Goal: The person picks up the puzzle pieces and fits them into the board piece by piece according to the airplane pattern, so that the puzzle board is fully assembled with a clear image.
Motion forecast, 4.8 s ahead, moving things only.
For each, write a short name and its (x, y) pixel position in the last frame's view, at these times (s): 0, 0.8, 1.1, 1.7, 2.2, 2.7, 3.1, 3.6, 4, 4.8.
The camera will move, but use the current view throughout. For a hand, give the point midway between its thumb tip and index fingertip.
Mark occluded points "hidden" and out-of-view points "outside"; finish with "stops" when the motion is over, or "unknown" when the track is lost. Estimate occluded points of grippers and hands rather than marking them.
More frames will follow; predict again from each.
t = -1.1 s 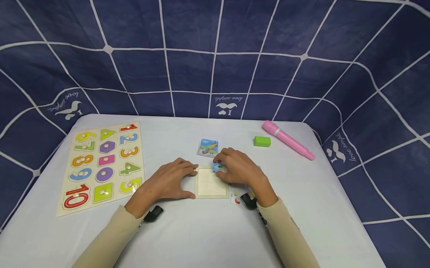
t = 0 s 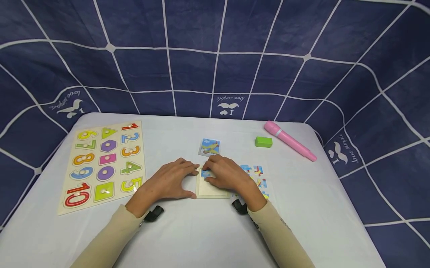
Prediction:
right hand: (201, 176) (199, 175) (202, 174) (219, 170) (233, 166) (241, 167) (245, 169) (245, 170) (244, 170) (236, 168)

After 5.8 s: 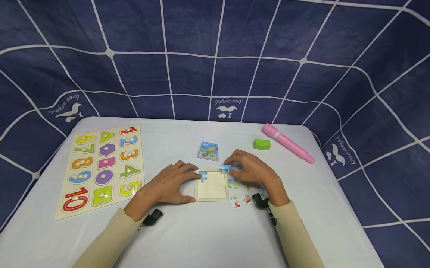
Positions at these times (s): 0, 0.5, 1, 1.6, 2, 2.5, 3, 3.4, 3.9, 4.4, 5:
blue sky edge puzzle piece: (226, 168) (221, 171) (217, 173) (212, 175) stops
right hand: (225, 170) (220, 172) (216, 175) (211, 178) (210, 179) (209, 179) (209, 180) (212, 176) (221, 174) (229, 171) (239, 170)

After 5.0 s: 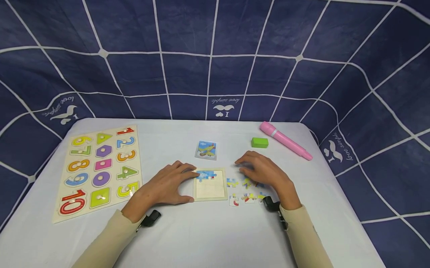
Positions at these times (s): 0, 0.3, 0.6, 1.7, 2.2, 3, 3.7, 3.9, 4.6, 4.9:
blue puzzle piece with red airplane tail: (255, 170) (255, 170) (255, 170) (255, 171) (255, 171) (251, 171) (241, 167) (238, 168) (232, 168) (227, 169)
right hand: (237, 169) (241, 169) (245, 169) (253, 174) (253, 174) (249, 174) (239, 171) (236, 171) (229, 170) (224, 171)

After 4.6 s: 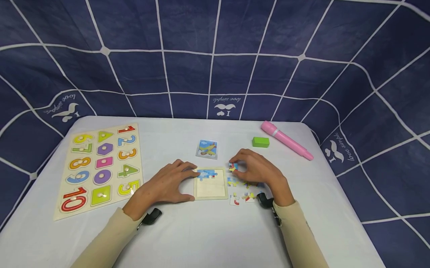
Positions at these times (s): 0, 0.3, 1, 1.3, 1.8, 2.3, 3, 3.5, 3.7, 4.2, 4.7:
blue puzzle piece with red airplane tail: (232, 167) (228, 168) (220, 173) stops
right hand: (230, 170) (225, 171) (217, 176) (216, 177) (215, 178) (216, 178) (226, 182) (231, 184) stops

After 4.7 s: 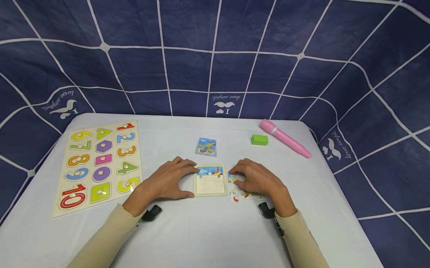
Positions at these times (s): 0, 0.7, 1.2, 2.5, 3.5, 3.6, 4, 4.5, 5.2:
blue, yellow and white puzzle piece: (232, 178) (226, 172) (219, 172) (205, 179) (201, 181) stops
right hand: (231, 180) (224, 175) (217, 173) (203, 182) (198, 184) (198, 184) (198, 184) (198, 183) (216, 177)

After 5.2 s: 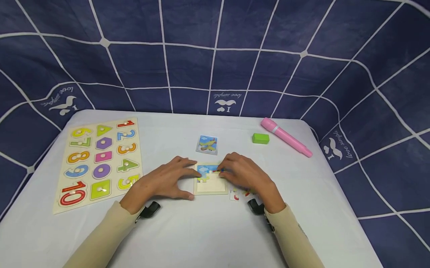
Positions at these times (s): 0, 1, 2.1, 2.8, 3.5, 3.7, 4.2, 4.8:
yellow airplane body puzzle piece: (247, 175) (247, 175) (249, 177) (247, 177) (241, 174) (239, 173) (232, 172) (224, 171)
right hand: (217, 175) (238, 176) (245, 181) (243, 180) (238, 178) (235, 177) (229, 176) (220, 174)

